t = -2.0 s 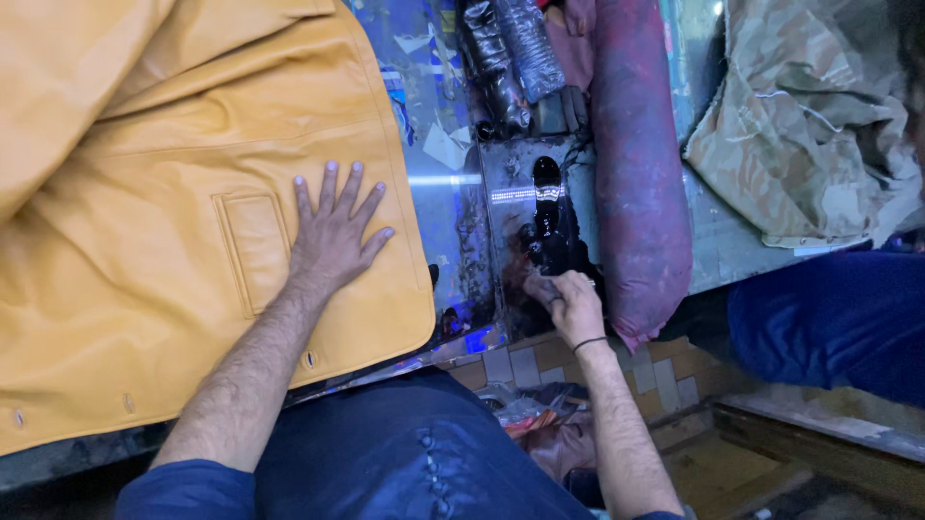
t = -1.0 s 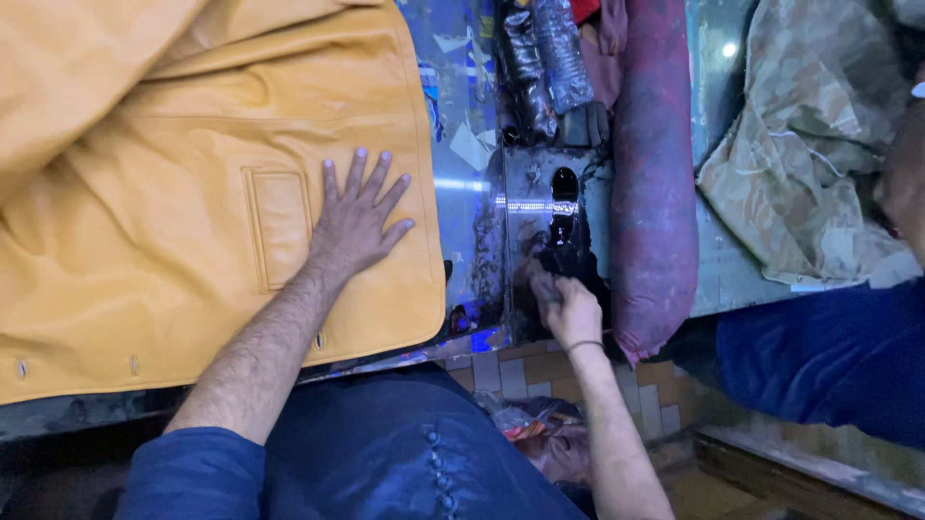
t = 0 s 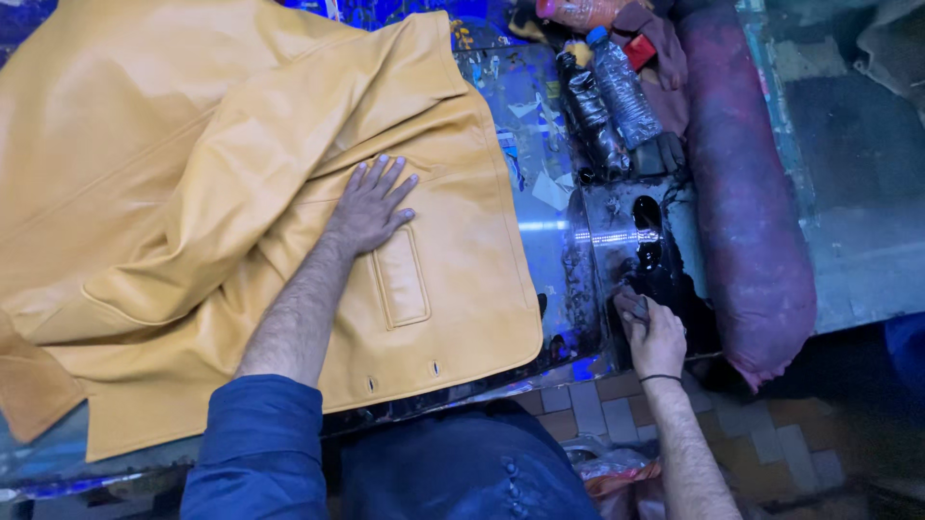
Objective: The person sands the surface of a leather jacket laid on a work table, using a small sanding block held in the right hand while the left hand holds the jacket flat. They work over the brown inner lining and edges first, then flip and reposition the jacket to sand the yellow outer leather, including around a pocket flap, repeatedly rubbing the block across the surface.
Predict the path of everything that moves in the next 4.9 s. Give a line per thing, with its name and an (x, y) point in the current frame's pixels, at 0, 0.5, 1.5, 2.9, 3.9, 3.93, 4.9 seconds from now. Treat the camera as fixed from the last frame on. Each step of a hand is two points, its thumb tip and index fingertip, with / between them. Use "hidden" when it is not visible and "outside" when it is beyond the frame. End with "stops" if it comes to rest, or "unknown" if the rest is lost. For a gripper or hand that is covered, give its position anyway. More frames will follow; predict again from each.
small dark maroon sanding block: (630, 305) (642, 293) (621, 311) (462, 204) (482, 232) (470, 233) (485, 264)
yellow leather jacket: (238, 209) (252, 200) (273, 169) (269, 160) (257, 192) (256, 194) (248, 187)
left hand: (420, 215)/(422, 175) (459, 231)/(474, 196) (421, 137)/(414, 130) (419, 151)/(446, 150) (377, 272)/(372, 231) (375, 273)/(368, 227) (387, 251)/(377, 216)
right hand: (632, 317)/(640, 297) (648, 301)/(660, 289) (629, 317)/(636, 307) (480, 210)/(486, 193) (464, 242)/(474, 226) (457, 243)/(464, 226) (489, 274)/(493, 255)

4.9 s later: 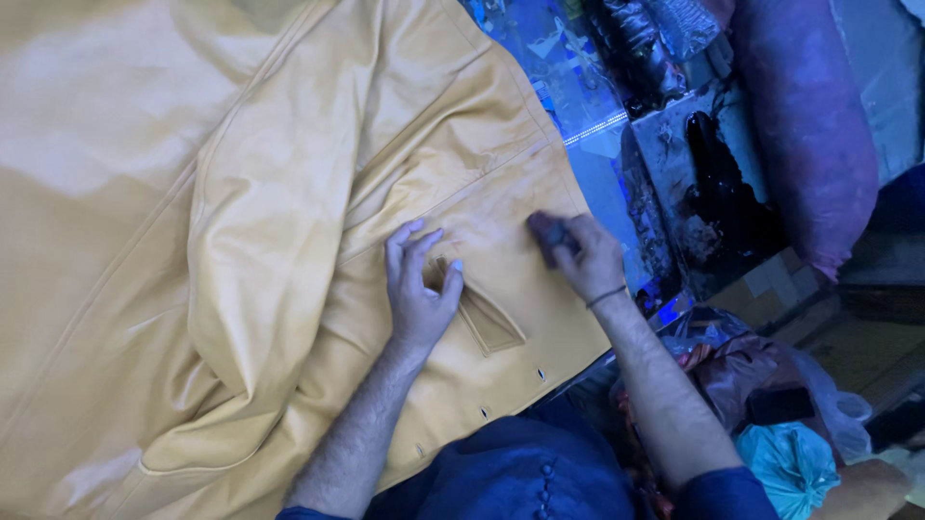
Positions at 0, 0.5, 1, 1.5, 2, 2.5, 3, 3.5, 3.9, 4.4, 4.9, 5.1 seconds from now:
small dark maroon sanding block: (548, 234) (514, 166) (500, 198) (541, 163) (556, 141) (604, 251) (614, 310) (516, 381) (516, 399) (592, 318) (501, 291) (529, 277)
yellow leather jacket: (275, 253) (279, 238) (280, 213) (286, 207) (286, 189) (292, 190) (308, 197) (322, 206) (310, 212) (297, 213) (295, 216) (293, 226)
left hand: (452, 262)/(432, 229) (411, 137)/(400, 137) (415, 143)/(409, 135) (446, 195)/(449, 174) (446, 191)/(449, 169) (441, 189)/(443, 170) (465, 241)/(458, 213) (505, 307)/(480, 281) (454, 324)/(460, 294) (442, 332)/(445, 306) stops
right hand: (555, 243)/(556, 222) (516, 194)/(512, 164) (512, 212)/(503, 178) (560, 181)/(560, 151) (556, 167)/(555, 137) (581, 283)/(586, 258) (590, 340)/(599, 315) (552, 376)/(549, 349) (550, 391)/(550, 362) (567, 340)/(575, 323) (514, 304)/(513, 283) (518, 320)/(516, 299)

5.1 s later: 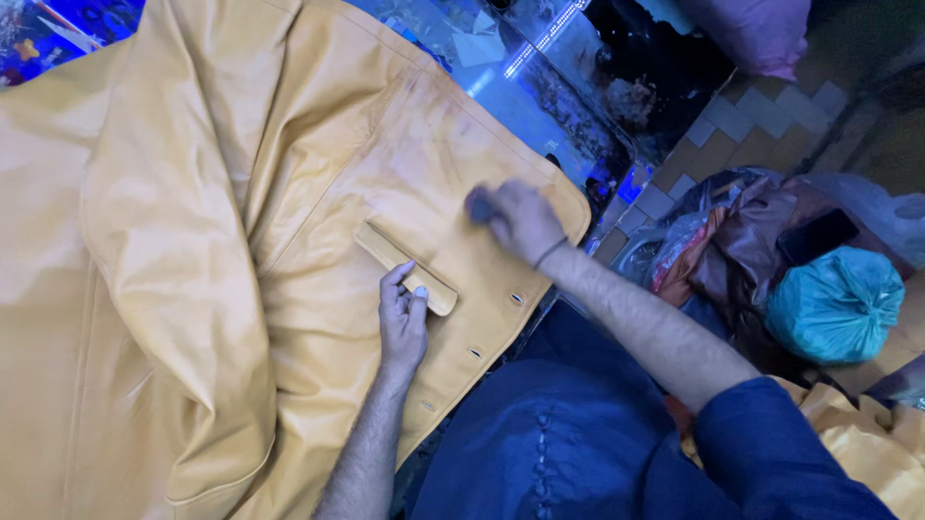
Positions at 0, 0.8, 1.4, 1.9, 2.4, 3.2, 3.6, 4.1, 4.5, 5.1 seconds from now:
small dark maroon sanding block: (481, 205) (441, 200) (480, 234) (417, 117) (464, 119) (520, 233) (454, 221) (472, 257) (483, 264) (463, 195)
yellow leather jacket: (224, 246) (230, 256) (231, 268) (241, 285) (258, 311) (269, 308) (270, 310) (270, 316) (278, 322) (280, 324)
left hand: (421, 290)/(412, 264) (426, 296)/(403, 267) (435, 290)/(415, 260) (430, 276)/(405, 254) (429, 265)/(401, 248) (427, 262)/(411, 242) (422, 246)/(401, 236) (422, 242)/(390, 251) stops
right hand: (489, 250)/(477, 231) (459, 209)/(451, 190) (492, 230)/(481, 212) (437, 136)/(408, 112) (488, 132)/(462, 124) (516, 196)/(484, 207) (453, 184)/(423, 185) (462, 234)/(445, 236) (471, 240)/(457, 236) (491, 189)/(464, 192)

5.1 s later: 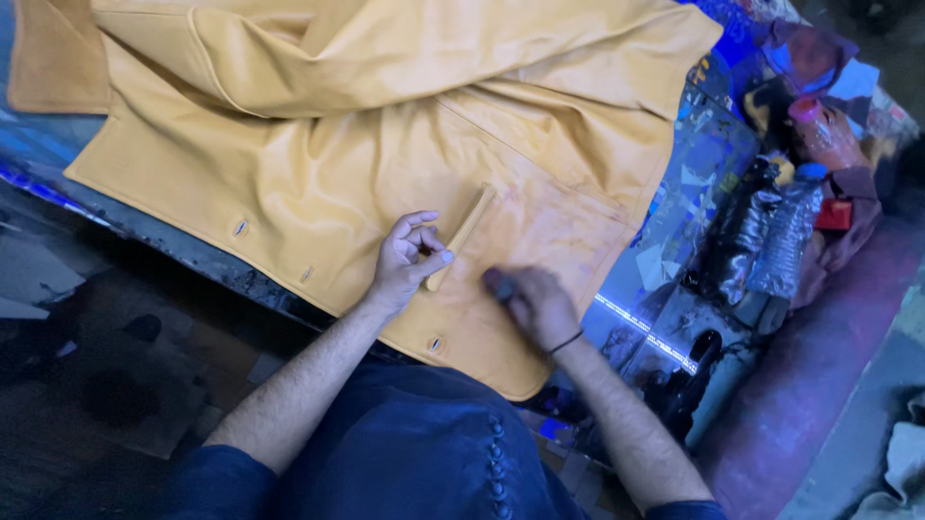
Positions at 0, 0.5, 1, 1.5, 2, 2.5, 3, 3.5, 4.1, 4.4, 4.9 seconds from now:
small dark maroon sanding block: (500, 285) (639, 445) (621, 445) (629, 445) (649, 407) (612, 454) (626, 426) (603, 416) (458, 280) (477, 253) (535, 315)
yellow leather jacket: (354, 123) (420, 166) (410, 166) (402, 165) (393, 162) (382, 151) (352, 93) (361, 66) (375, 41) (380, 48) (386, 55)
left hand: (449, 257)/(435, 216) (432, 272)/(432, 246) (431, 267)/(429, 241) (432, 265)/(428, 238) (433, 263)/(429, 237) (439, 265)/(436, 241) (432, 255)/(460, 232) (449, 249)/(481, 198) (417, 253)/(460, 191) (416, 254)/(458, 195) (416, 254)/(452, 198)
right hand: (509, 309)/(504, 285) (649, 452)/(662, 446) (632, 450)/(645, 443) (637, 446)/(644, 430) (654, 429)/(659, 416) (621, 454)/(633, 440) (650, 448)/(664, 441) (590, 414)/(604, 416) (486, 305)/(503, 294) (512, 279)/(529, 268) (542, 317)/(553, 303)

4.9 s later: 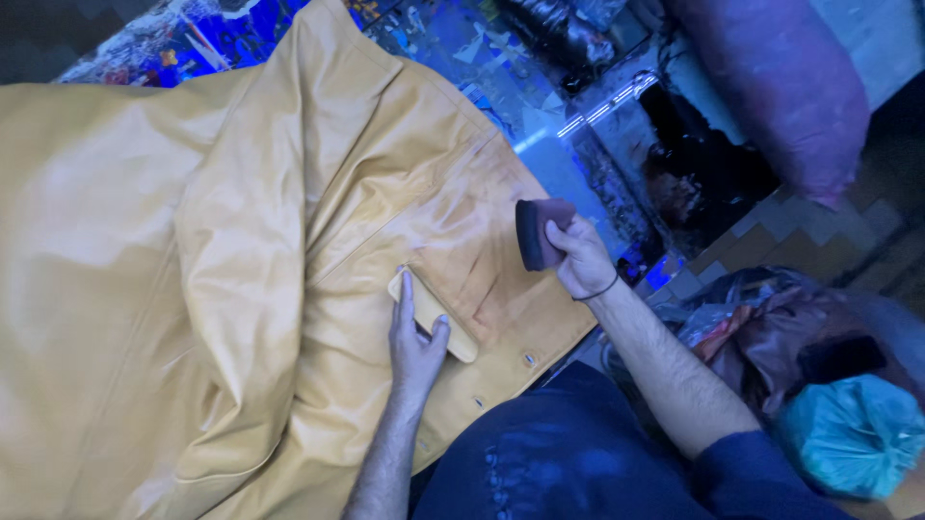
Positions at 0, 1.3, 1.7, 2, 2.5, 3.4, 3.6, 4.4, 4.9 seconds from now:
small dark maroon sanding block: (541, 233) (582, 240) (537, 233) (480, 246) (509, 212) (417, 218) (413, 170) (402, 186) (484, 231)
yellow leather jacket: (260, 282) (296, 308) (299, 314) (301, 312) (302, 321) (286, 318) (294, 313) stops
left hand: (441, 322)/(403, 273) (456, 301)/(416, 262) (460, 301)/(419, 263) (464, 300)/(417, 263) (463, 302)/(418, 264) (485, 292)/(446, 258) (457, 278)/(434, 256) (380, 287)/(341, 262) (371, 217)/(354, 186)
right hand: (544, 226)/(536, 210) (580, 246)/(580, 229) (546, 229)/(543, 213) (494, 228)/(488, 216) (500, 243)/(499, 230) (428, 197)/(424, 180) (421, 182)/(404, 175) (423, 183)/(399, 182) (484, 228)/(471, 211)

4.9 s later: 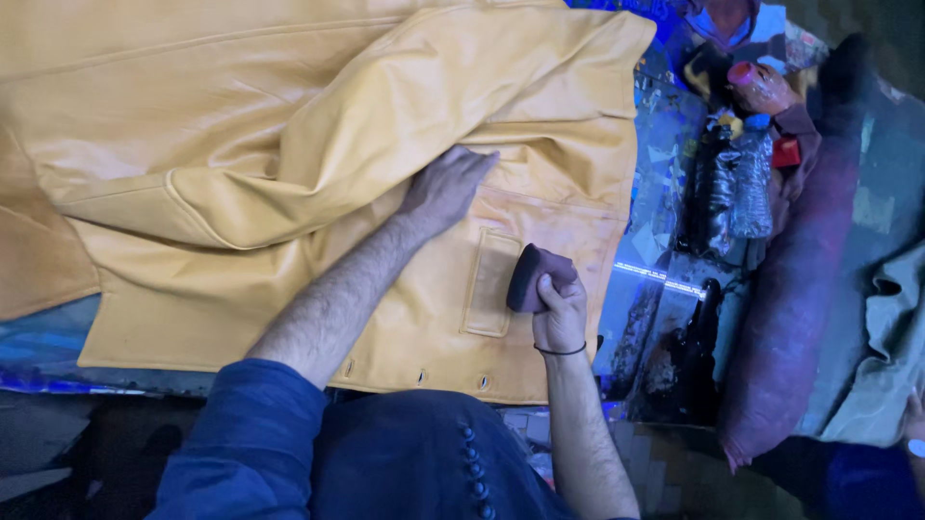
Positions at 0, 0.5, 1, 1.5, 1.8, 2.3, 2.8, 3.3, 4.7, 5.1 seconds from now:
small dark maroon sanding block: (538, 277) (585, 368) (715, 409) (681, 407) (712, 426) (640, 411) (529, 336) (502, 271) (487, 305) (503, 285)
yellow leather jacket: (332, 173) (355, 175) (338, 158) (352, 172) (335, 173) (335, 173) (335, 173) (335, 159) (362, 188) (366, 192)
left hand: (476, 182)/(494, 151) (495, 168)/(486, 162) (481, 169)/(489, 153) (460, 173)/(483, 141) (484, 209)/(496, 167) (447, 346)/(462, 319) (491, 273)/(470, 243) (480, 251)/(472, 250) (465, 277)/(461, 274) (462, 278)/(460, 278)
right hand: (541, 276)/(543, 256) (606, 363)/(589, 337) (727, 405)/(727, 397) (676, 398)/(690, 396) (690, 408)/(708, 408) (632, 402)/(642, 398) (527, 340)/(538, 321) (524, 271)/(505, 254) (502, 293)/(482, 279) (509, 303)/(491, 285)

